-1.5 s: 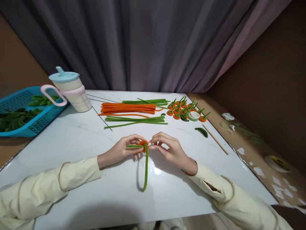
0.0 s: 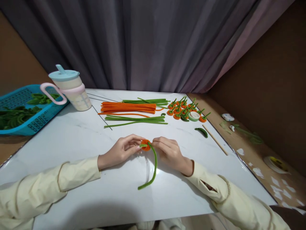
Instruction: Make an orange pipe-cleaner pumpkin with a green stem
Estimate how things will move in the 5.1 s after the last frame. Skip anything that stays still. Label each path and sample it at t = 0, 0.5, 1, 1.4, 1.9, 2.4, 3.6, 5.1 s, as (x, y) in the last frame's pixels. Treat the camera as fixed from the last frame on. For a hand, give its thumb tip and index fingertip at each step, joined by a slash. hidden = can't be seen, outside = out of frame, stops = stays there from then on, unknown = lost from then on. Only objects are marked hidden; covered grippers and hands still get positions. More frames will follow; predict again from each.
orange pipe-cleaner pumpkin with long green stem: (145, 145) (146, 146) (143, 150) (145, 146) (145, 148) (144, 150) stops
left hand: (141, 147)/(145, 141) (144, 153)/(146, 139) (146, 153)/(148, 150) (147, 150)/(150, 144) (145, 153)/(149, 146) (143, 153)/(150, 146) (144, 151)/(146, 152) (147, 150)/(146, 155)
right hand: (158, 146)/(150, 147) (159, 150)/(147, 149) (156, 151)/(147, 154) (156, 146)/(149, 149) (151, 151)/(151, 151) (151, 152)/(147, 154) (151, 152)/(149, 151) (150, 151)/(149, 156)

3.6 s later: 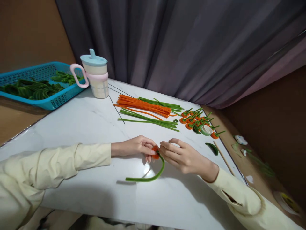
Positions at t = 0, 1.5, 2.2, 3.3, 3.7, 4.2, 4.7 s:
left hand: (159, 154)/(159, 155) (162, 153)/(159, 158) (158, 155)/(162, 152) (157, 157)/(165, 154) (156, 155)/(164, 159) (159, 148)/(163, 151) (158, 150)/(160, 154)
right hand: (166, 157)/(161, 155) (163, 155)/(160, 159) (159, 155)/(163, 164) (162, 157)/(160, 164) (158, 156)/(161, 162) (168, 148)/(165, 143) (164, 152)/(159, 155)

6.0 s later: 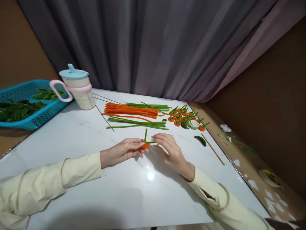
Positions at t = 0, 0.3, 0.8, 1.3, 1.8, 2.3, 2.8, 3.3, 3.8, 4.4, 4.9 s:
orange pipe-cleaner pumpkin with long green stem: (146, 146) (147, 147) (147, 148) (147, 149) (147, 151) (147, 153) (149, 152) (149, 152) (149, 154) (151, 153) (147, 157)
left hand: (145, 144)/(147, 145) (147, 143)/(146, 153) (147, 143)/(149, 153) (149, 147)/(146, 154) (150, 149)/(146, 156) (150, 152)/(146, 158) (151, 154)/(146, 159) (150, 153)/(144, 158) (150, 151)/(145, 159) (150, 147)/(146, 160) (149, 149)/(146, 165)
right hand: (155, 147)/(151, 142) (151, 151)/(147, 147) (152, 150)/(150, 148) (156, 148)/(150, 149) (158, 150)/(151, 153) (162, 152)/(152, 155) (163, 152)/(154, 156) (162, 153)/(154, 158) (162, 153)/(154, 157) (161, 154)/(155, 157) (160, 157)/(151, 155)

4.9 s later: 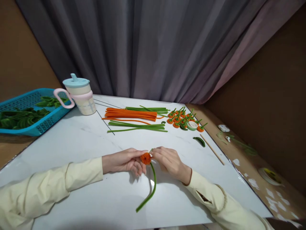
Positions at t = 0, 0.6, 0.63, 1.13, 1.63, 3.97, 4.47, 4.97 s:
orange pipe-cleaner pumpkin with long green stem: (146, 158) (145, 152) (145, 152) (144, 156) stops
thin wooden stick: (212, 149) (212, 149) (212, 149) (212, 149) (212, 149) (212, 149) (218, 143) (174, 151)
left hand: (148, 150)/(145, 166) (146, 155)/(147, 152) (146, 156)/(148, 152) (146, 162)/(147, 157) (144, 160)/(149, 156) (148, 161)/(148, 159) (148, 164)/(149, 157) (146, 163)/(148, 154)
right hand: (158, 158)/(149, 156) (157, 151)/(152, 148) (156, 152)/(151, 148) (158, 156)/(152, 159) (153, 160)/(152, 164) (207, 136)/(210, 137) (211, 136)/(208, 130) (165, 158)/(160, 160)

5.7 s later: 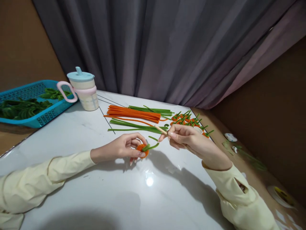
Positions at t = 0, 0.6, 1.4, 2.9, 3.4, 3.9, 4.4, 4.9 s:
orange pipe-cleaner pumpkin with long green stem: (142, 151) (143, 153) (143, 156) (143, 153) (143, 153) (143, 153) (142, 155) (144, 157)
thin wooden stick: (175, 138) (176, 141) (177, 163) hidden (173, 187) (178, 180) (179, 183) (181, 180)
left hand: (146, 155)/(146, 146) (145, 156)/(145, 150) (145, 164)/(145, 156) (144, 156)/(147, 153) (144, 156)/(146, 155) (144, 157)/(147, 155) (145, 159)/(149, 156) (144, 166)/(151, 155)
right hand: (167, 133)/(173, 138) (161, 141)/(165, 149) (157, 162)/(148, 161) (165, 168)/(150, 155) (158, 170)/(145, 159) (151, 162)/(148, 164) (156, 170)/(150, 171) (150, 157)/(156, 175)

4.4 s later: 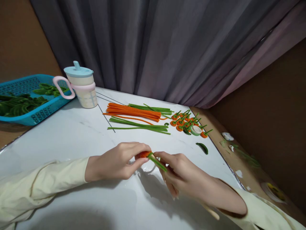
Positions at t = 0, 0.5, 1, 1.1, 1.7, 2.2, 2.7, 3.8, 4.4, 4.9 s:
orange pipe-cleaner pumpkin with long green stem: (145, 155) (147, 157) (147, 156) (147, 156) (147, 157) (145, 155) (144, 154) (146, 159) (148, 159) (149, 163)
thin wooden stick: (183, 184) (187, 182) (185, 181) (184, 181) (186, 183) (177, 181) (166, 154) (176, 154) stops
left hand: (147, 159)/(152, 156) (146, 166)/(154, 155) (149, 164)/(151, 154) (150, 166)/(150, 153) (146, 164)/(156, 156) (146, 147)/(150, 152) (144, 147)/(148, 152) (146, 154)/(150, 155) (142, 164)/(154, 158) (156, 155)/(151, 163)
right hand: (159, 170)/(152, 171) (154, 157)/(160, 176) (152, 158)/(154, 173) (151, 158)/(153, 172) (156, 163)/(159, 175) (154, 161)/(152, 171) (159, 154)/(158, 156) (155, 156)/(153, 160) (150, 161)/(151, 164) (164, 166)/(152, 168)

